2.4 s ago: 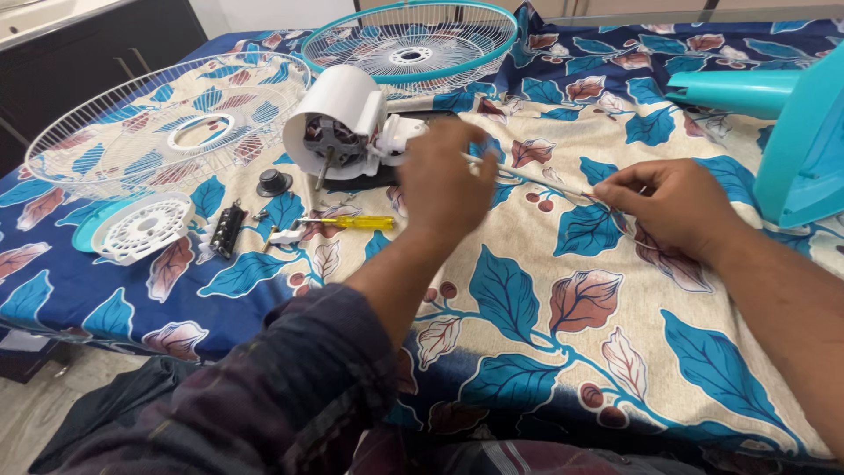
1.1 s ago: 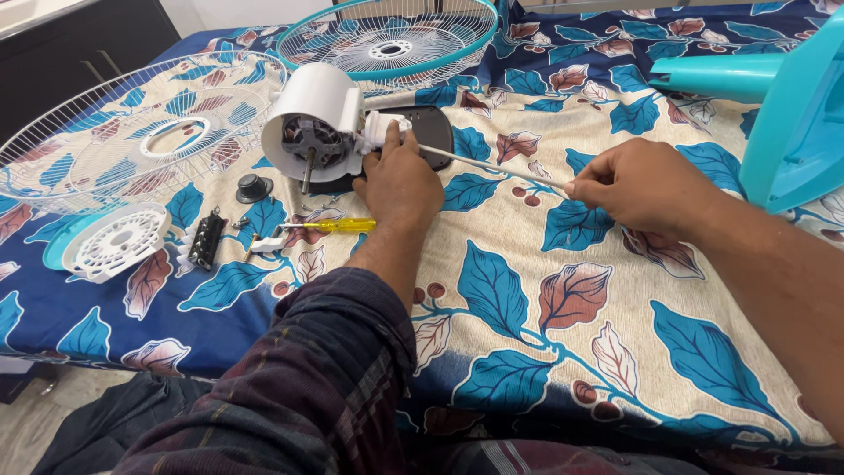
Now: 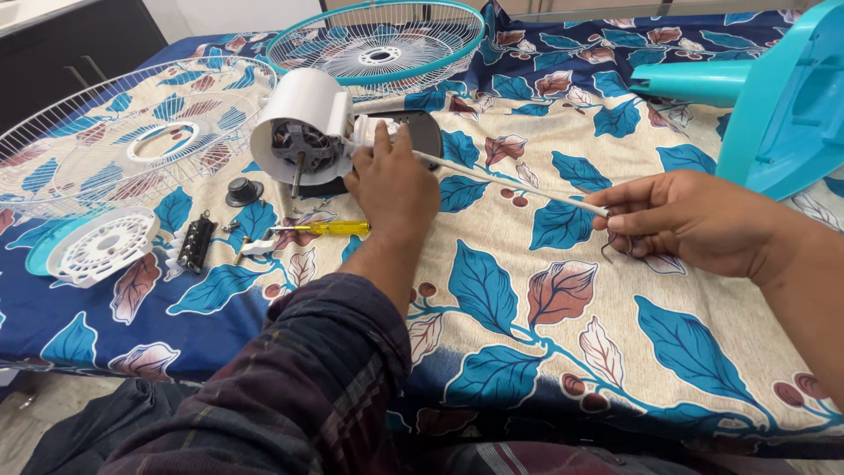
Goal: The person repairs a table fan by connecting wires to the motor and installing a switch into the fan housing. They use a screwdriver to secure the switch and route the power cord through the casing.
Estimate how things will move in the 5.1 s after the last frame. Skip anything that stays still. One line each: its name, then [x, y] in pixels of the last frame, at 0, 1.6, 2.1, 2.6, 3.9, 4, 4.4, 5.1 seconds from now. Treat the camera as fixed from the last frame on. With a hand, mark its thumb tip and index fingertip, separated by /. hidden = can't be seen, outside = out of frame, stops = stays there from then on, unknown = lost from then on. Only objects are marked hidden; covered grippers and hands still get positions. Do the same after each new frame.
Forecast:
teal fan base with neck: [765, 95] hidden hidden [706, 86] [774, 35] [762, 31] [758, 48] [724, 68]
white motor cable with wire ends: [514, 185] [404, 202] [400, 208] [399, 218] [422, 177] [423, 172] [425, 177] [432, 202]
left hand: [418, 164]/[401, 124] [511, 140]/[503, 149] [506, 140]/[500, 148] [501, 156]/[493, 160] [539, 127]/[537, 106] [550, 106]/[545, 95] [535, 109]/[529, 109] [542, 164]/[543, 164]

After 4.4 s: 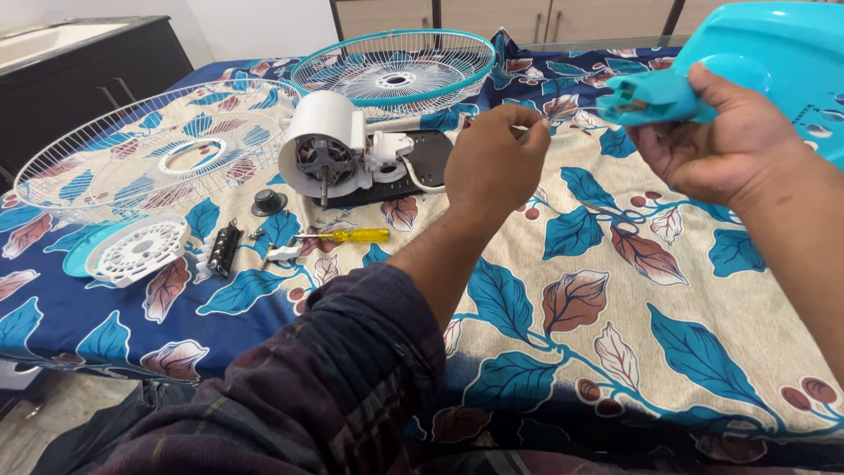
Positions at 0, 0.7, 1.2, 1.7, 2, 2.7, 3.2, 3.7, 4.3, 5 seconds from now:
teal fan base with neck: [745, 77] [714, 94] [701, 103] [700, 104] [706, 104] [710, 104] [708, 105] [708, 104] [700, 114] [668, 113]
yellow-handled screwdriver: [348, 236] [348, 236] [348, 236] [348, 236] [348, 236] [348, 236] [348, 236] [348, 236] [348, 236] [308, 238]
white motor cable with wire ends: [438, 189] [444, 212] [458, 206] [458, 210] [458, 212] [456, 205] [466, 216] [465, 215] [471, 222] [455, 223]
left hand: [541, 128]/[536, 128] [548, 178]/[548, 179] [572, 177]/[568, 178] [572, 179]/[565, 176] [566, 180]/[563, 167] [548, 154]/[553, 144] [573, 189]/[574, 180] [571, 168]/[557, 168] [572, 209]/[540, 141] [417, 213]/[409, 205]
right hand: [700, 64]/[653, 87] [672, 113]/[614, 140] [660, 126]/[609, 143] [659, 126]/[609, 143] [664, 128]/[614, 144] [657, 138]/[621, 145] [653, 140]/[626, 146] [644, 146]/[620, 147] [616, 169]/[599, 174] [477, 244]/[481, 223]

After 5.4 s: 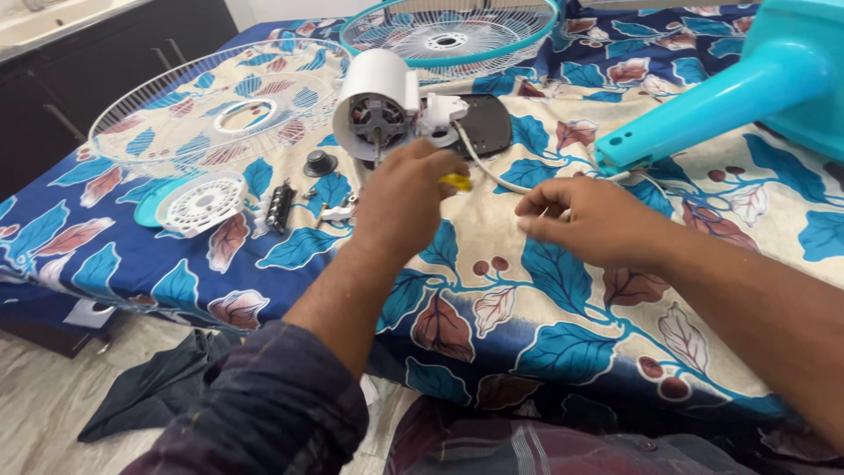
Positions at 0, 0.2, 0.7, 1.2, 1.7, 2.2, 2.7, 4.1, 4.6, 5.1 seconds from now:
teal fan base with neck: [785, 73] [785, 73] [815, 72] [807, 76] [821, 68] [807, 74] [813, 78] [675, 29] [613, 24] [604, 38]
yellow-handled screwdriver: [448, 179] [566, 189] [773, 180] [762, 172] [736, 151] [729, 156] [728, 161] [700, 108] [670, 97] [679, 111]
white motor cable with wire ends: [512, 187] [512, 187] [512, 187] [534, 187] [537, 180] [539, 175] [514, 157] [504, 142] [488, 163] [490, 178]
left hand: [453, 191]/[464, 176] [552, 188]/[577, 179] [648, 157]/[620, 116] [636, 176]/[625, 117] [633, 165]/[608, 96] [657, 175]/[605, 74] [613, 179]/[606, 182] [619, 106]/[591, 100] [588, 98]/[576, 124] [590, 140]/[565, 143]
right hand: [521, 224]/[526, 217] [585, 158]/[552, 188] [741, 145]/[739, 156] [740, 129]/[738, 142] [736, 98]/[726, 119] [721, 103]/[715, 123] [723, 105]/[707, 125] [658, 30]/[664, 62] [662, 70]/[636, 86] [651, 118]/[645, 99]

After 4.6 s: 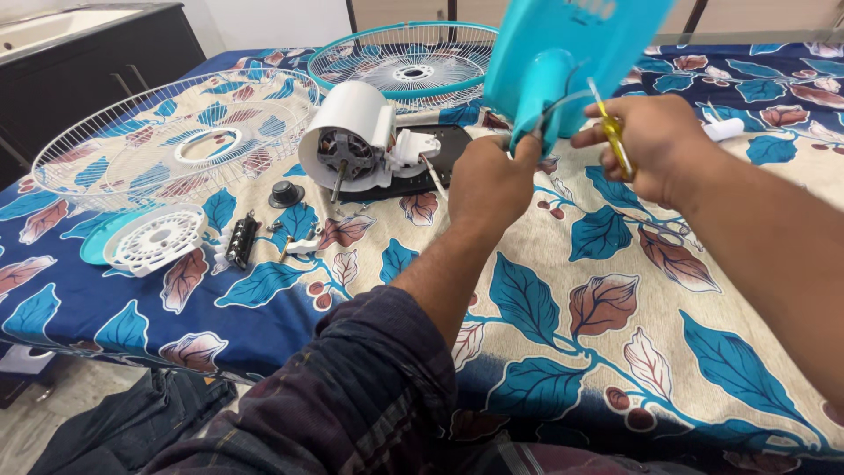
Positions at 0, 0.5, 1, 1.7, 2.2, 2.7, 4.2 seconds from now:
teal fan base with neck: [554, 63] [548, 76] [546, 80] [553, 86] [552, 85] [552, 83] [546, 88]
yellow-handled screwdriver: [612, 132] [618, 148] [613, 161] [595, 209] [593, 187] [598, 191] [649, 176]
white motor cable with wire ends: [444, 195] [448, 209] [454, 210] [464, 211] [469, 210] [464, 209] [457, 208]
left hand: [536, 132]/[529, 155] [542, 172]/[520, 174] [562, 183]/[529, 204] [571, 195]/[544, 215] [569, 210]/[548, 221] [568, 195]/[543, 215] [558, 180]/[539, 203]
right hand: [606, 104]/[584, 118] [597, 151]/[591, 132] [623, 167]/[624, 155] [598, 202]/[588, 207] [591, 171]/[580, 178] [594, 198]/[596, 189] [626, 164]/[619, 197]

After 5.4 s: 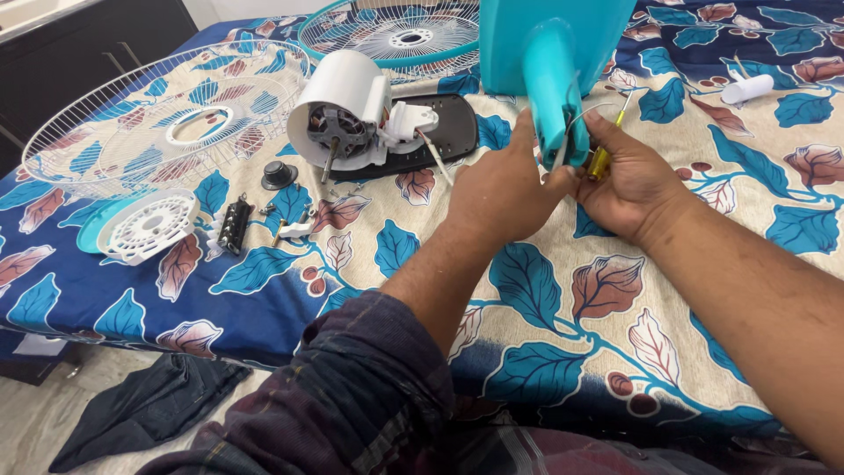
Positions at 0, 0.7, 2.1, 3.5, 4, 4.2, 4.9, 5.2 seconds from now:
teal fan base with neck: [550, 47] [551, 46] [552, 49] [543, 48] [564, 56] [566, 54] [565, 58] [560, 59]
yellow-handled screwdriver: [607, 142] [609, 145] [613, 134] [626, 120] [627, 159] stops
white motor cable with wire ends: [450, 182] [473, 204] [453, 195] [522, 217] [531, 219] [536, 218] stops
left hand: [574, 174]/[519, 104] [576, 112]/[565, 124] [562, 141]/[546, 157] [549, 130]/[537, 123] [580, 164]/[532, 140] [587, 169]/[536, 142] [591, 181]/[545, 125] [584, 191]/[543, 119]
right hand: [594, 111]/[568, 119] [593, 109]/[565, 119] [582, 133]/[567, 133] [587, 125]/[591, 130] [636, 179]/[657, 159] [620, 175]/[627, 146] [599, 146]/[602, 150] [592, 157]/[599, 161]

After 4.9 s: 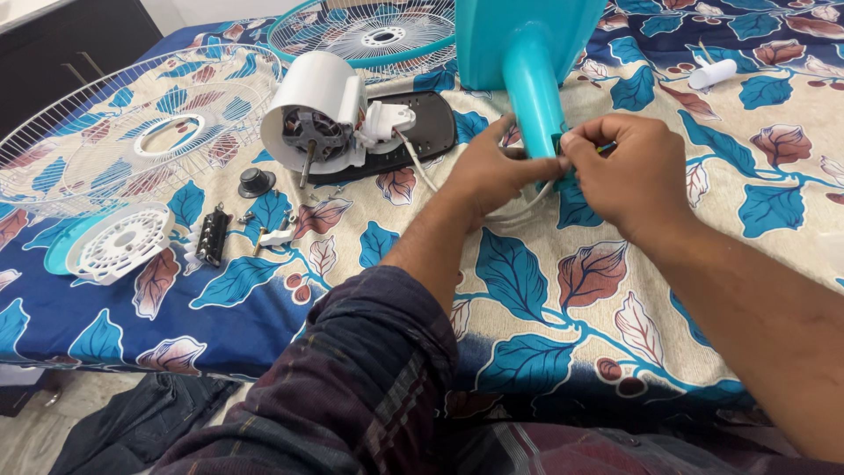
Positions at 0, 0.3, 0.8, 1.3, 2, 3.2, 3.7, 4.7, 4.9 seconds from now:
left hand: [561, 173]/[515, 120] [554, 184]/[513, 114] [553, 182]/[514, 117] [554, 180]/[515, 121] [544, 155]/[516, 123] [545, 134]/[520, 144] stops
right hand: [566, 139]/[569, 142] [560, 150]/[567, 153] [553, 148]/[566, 161] [557, 131]/[570, 132] [562, 147]/[564, 147] [558, 138]/[563, 134] [556, 153]/[562, 145] [557, 173]/[559, 144] [556, 168]/[556, 141]

